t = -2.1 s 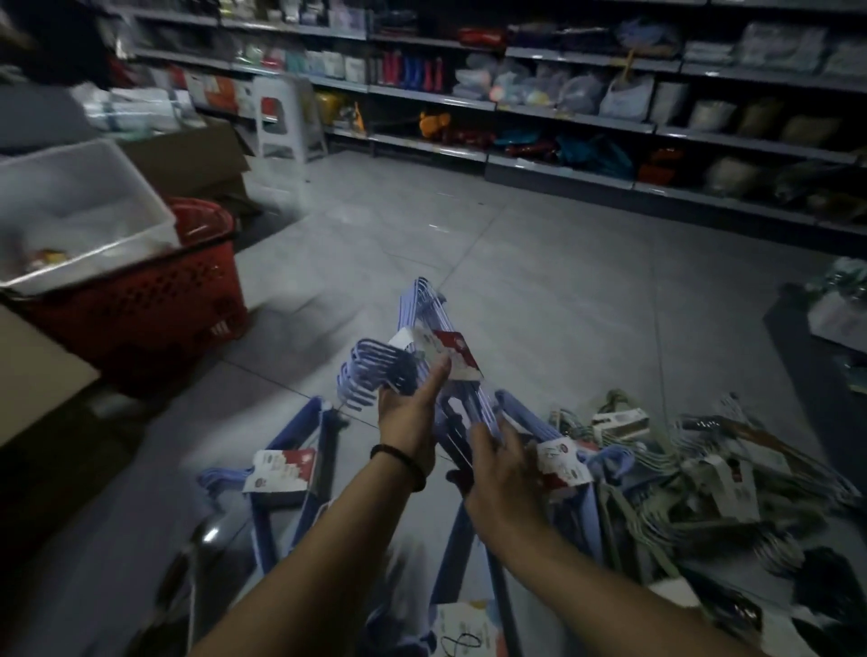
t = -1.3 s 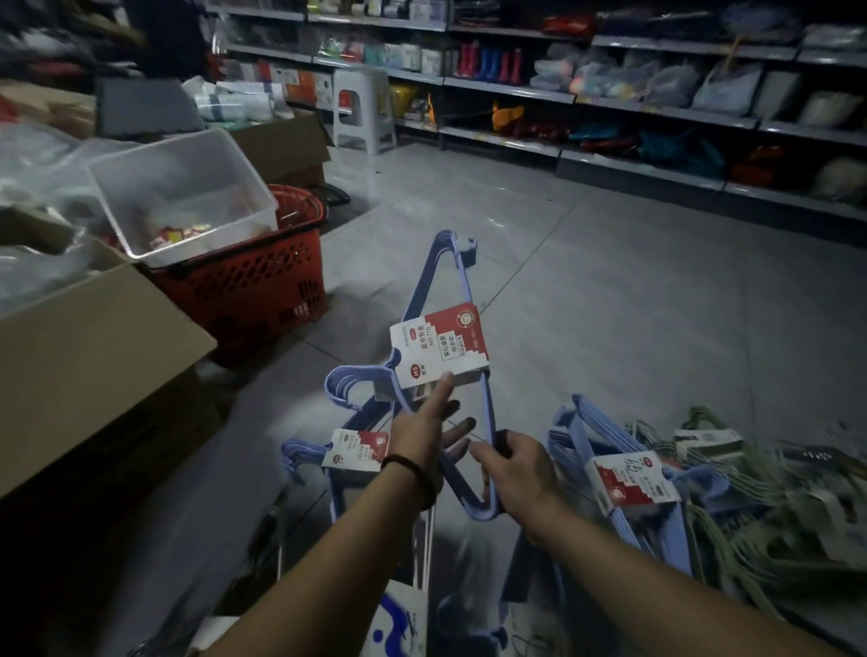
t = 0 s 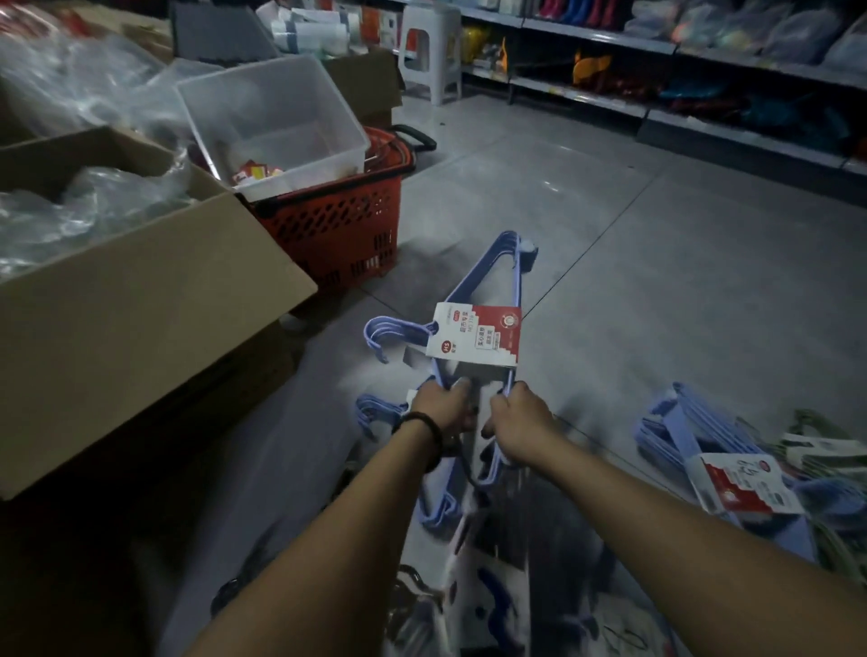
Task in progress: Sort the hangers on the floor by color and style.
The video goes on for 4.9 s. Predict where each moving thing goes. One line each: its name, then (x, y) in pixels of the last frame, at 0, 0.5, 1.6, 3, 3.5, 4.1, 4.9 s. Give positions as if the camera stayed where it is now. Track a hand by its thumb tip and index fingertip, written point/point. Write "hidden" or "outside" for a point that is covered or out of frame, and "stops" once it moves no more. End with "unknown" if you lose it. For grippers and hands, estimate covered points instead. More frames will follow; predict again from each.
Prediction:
blue hanger bundle with red and white label: (471, 345) (434, 405) (442, 417) (442, 417) (442, 417) (442, 417) hidden
blue hanger bundle with red and white label marked 6.5: (742, 485) (742, 485) (733, 482) (702, 446) (653, 408) (487, 375) (434, 406)
left hand: (465, 383)/(471, 395) (426, 470)/(424, 458) (667, 481)/(660, 471) (728, 506)/(717, 505) (707, 377)/(646, 379) (465, 350)/(460, 363) (412, 472)/(402, 451)
right hand: (495, 397)/(492, 408) (445, 453)/(454, 451) (750, 520)/(778, 541) (796, 454)/(761, 463) (663, 419)/(659, 428) (486, 447)/(505, 435) (437, 467)/(456, 450)

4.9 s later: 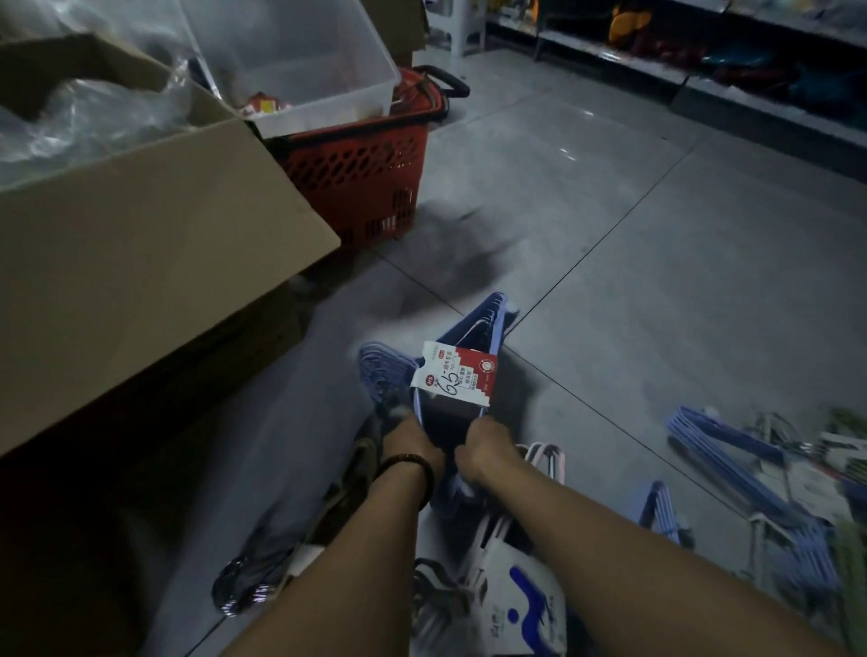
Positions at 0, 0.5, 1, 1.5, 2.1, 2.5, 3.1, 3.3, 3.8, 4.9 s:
blue hanger bundle with multicolored label: (799, 485) (799, 485) (799, 485) (799, 485) (863, 528) (815, 540) outside outside outside (682, 627)
left hand: (435, 454)/(422, 429) (517, 389)/(474, 361) (850, 584)/(810, 566) (824, 593)/(807, 570) outside outside unknown
right hand: (462, 450)/(482, 432) (548, 444)/(562, 444) outside outside outside outside outside outside unknown

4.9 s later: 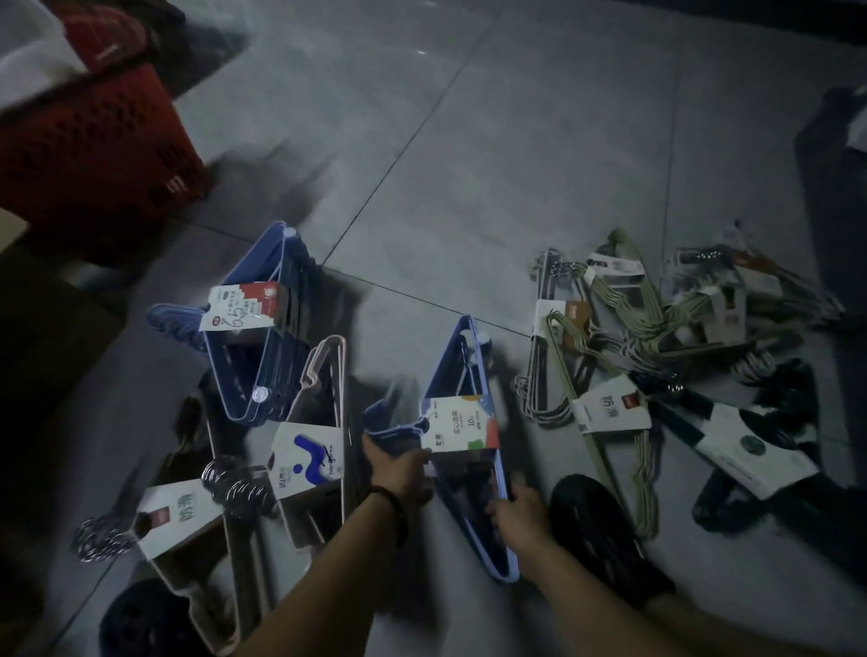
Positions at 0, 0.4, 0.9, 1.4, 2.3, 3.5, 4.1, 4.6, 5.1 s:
light green hanger bundle with white label: (612, 406) (612, 406) (612, 406) (612, 406) (617, 413) (591, 542) (584, 540) stops
left hand: (429, 460)/(376, 429) (464, 494)/(457, 464) (496, 499)/(441, 468) outside (631, 483)/(617, 469) (582, 538)/(573, 521) (670, 455)/(657, 455) (664, 367)/(653, 369) (698, 345)/(697, 355)
right hand: (495, 509)/(486, 498) (498, 511)/(499, 501) (570, 457)/(581, 474) (795, 595)/(798, 613) (670, 483)/(679, 473) (620, 587)/(607, 602) (668, 497)/(667, 502) (656, 360)/(659, 350) (753, 324)/(753, 334)

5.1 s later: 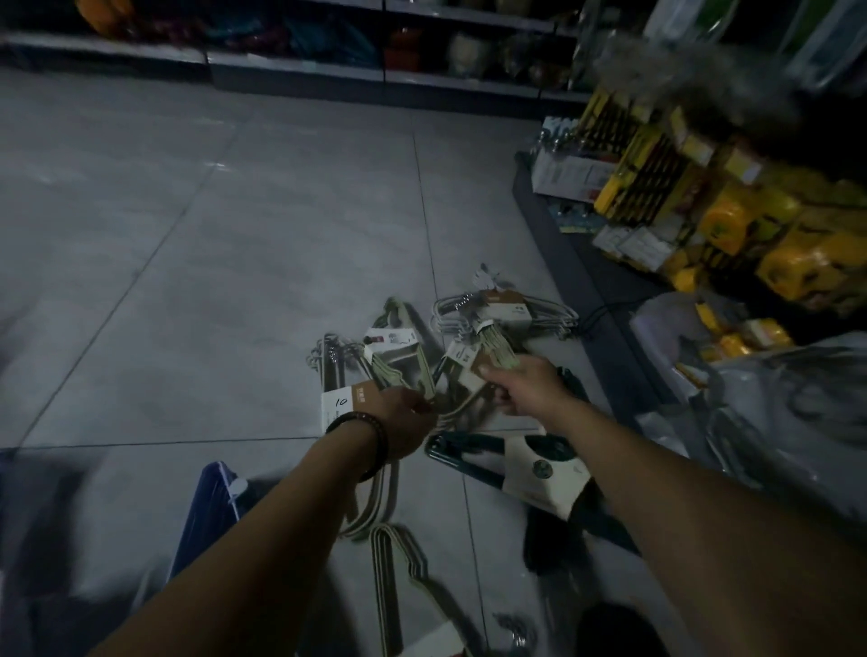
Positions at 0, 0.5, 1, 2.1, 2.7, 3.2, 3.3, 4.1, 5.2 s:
light green hanger bundle with white label marked in pen: (485, 355) (506, 346) (314, 477) (434, 627) outside stops
light green hanger bundle with white label: (393, 343) (393, 343) (393, 343) (393, 343) (393, 343) (393, 343) (393, 346) (396, 313) (402, 482)
left hand: (434, 409)/(433, 423) (479, 395)/(484, 447) (355, 636)/(396, 602) outside outside (394, 506)/(389, 487) (408, 481)/(403, 468) (356, 355)/(385, 384) outside/(377, 608)
right hand: (480, 368)/(486, 375) (560, 484)/(578, 547) outside (522, 582)/(519, 602) (516, 647)/(513, 628) (435, 436)/(443, 417) (428, 420)/(428, 388) (421, 351)/(427, 357) (666, 543)/(663, 533)

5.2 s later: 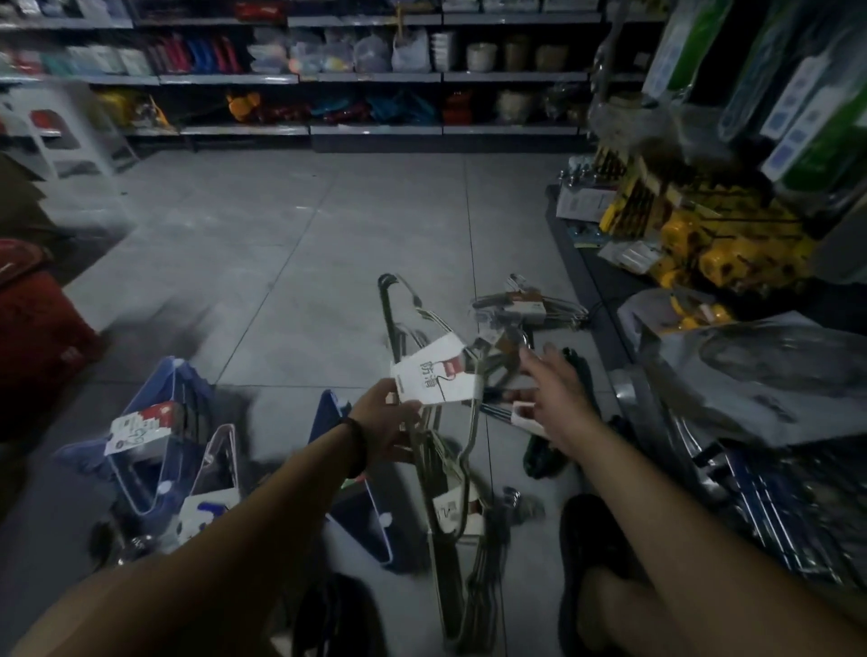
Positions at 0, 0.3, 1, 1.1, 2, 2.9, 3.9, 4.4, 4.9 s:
light green hanger bundle with white label: (433, 379) (451, 457) (452, 509) (451, 505) (446, 492) stops
left hand: (419, 410)/(415, 391) (428, 478)/(429, 477) (438, 524)/(432, 519) (441, 521)/(437, 511) (407, 555)/(426, 527) outside outside outside outside
right hand: (520, 355)/(519, 350) (517, 439)/(509, 442) (513, 499)/(514, 498) (508, 488)/(512, 491) (429, 503)/(418, 503) outside outside outside outside

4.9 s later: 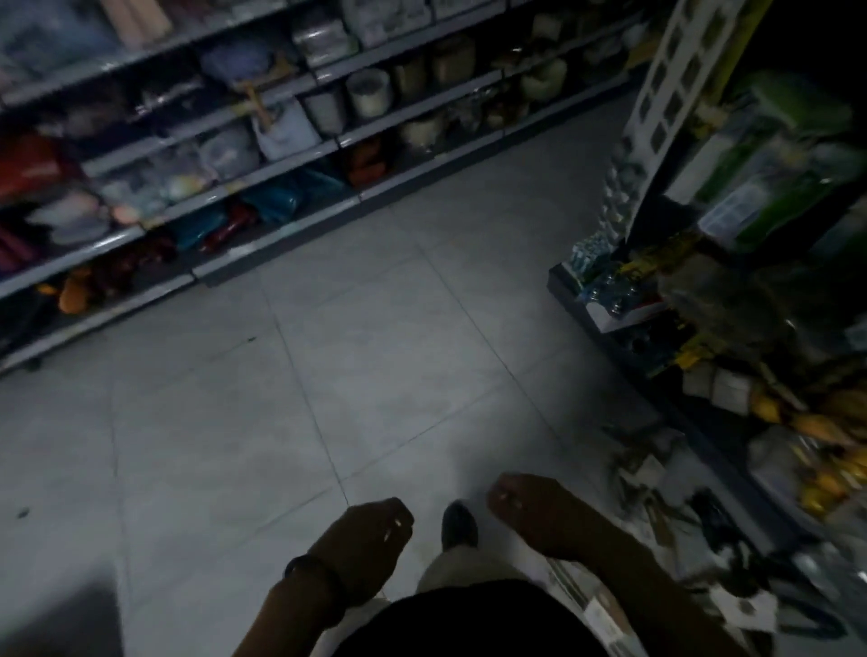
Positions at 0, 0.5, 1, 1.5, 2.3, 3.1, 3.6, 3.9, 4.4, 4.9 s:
gray hanger bundle with brown and white label marked 10: (603, 616) (603, 616) (603, 616) (605, 617) (540, 621) outside outside stops
gray hanger bundle with brown and white label: (653, 522) (653, 522) (653, 522) (653, 522) (653, 522) (653, 522) (653, 522) (653, 522) (620, 540) (603, 648)
left hand: (407, 523)/(414, 526) (519, 457)/(515, 461) (589, 590)/(582, 589) (577, 583)/(584, 581) (509, 593)/(523, 591) (515, 648)/(512, 655) (551, 656)/outside (606, 600)/(619, 600) (595, 556)/(602, 556) outside
right hand: (490, 500)/(492, 506) (605, 483)/(611, 486) outside (573, 618)/(575, 628) (536, 611)/(539, 643) outside outside outside (568, 601)/(572, 600) (586, 619)/(602, 655)

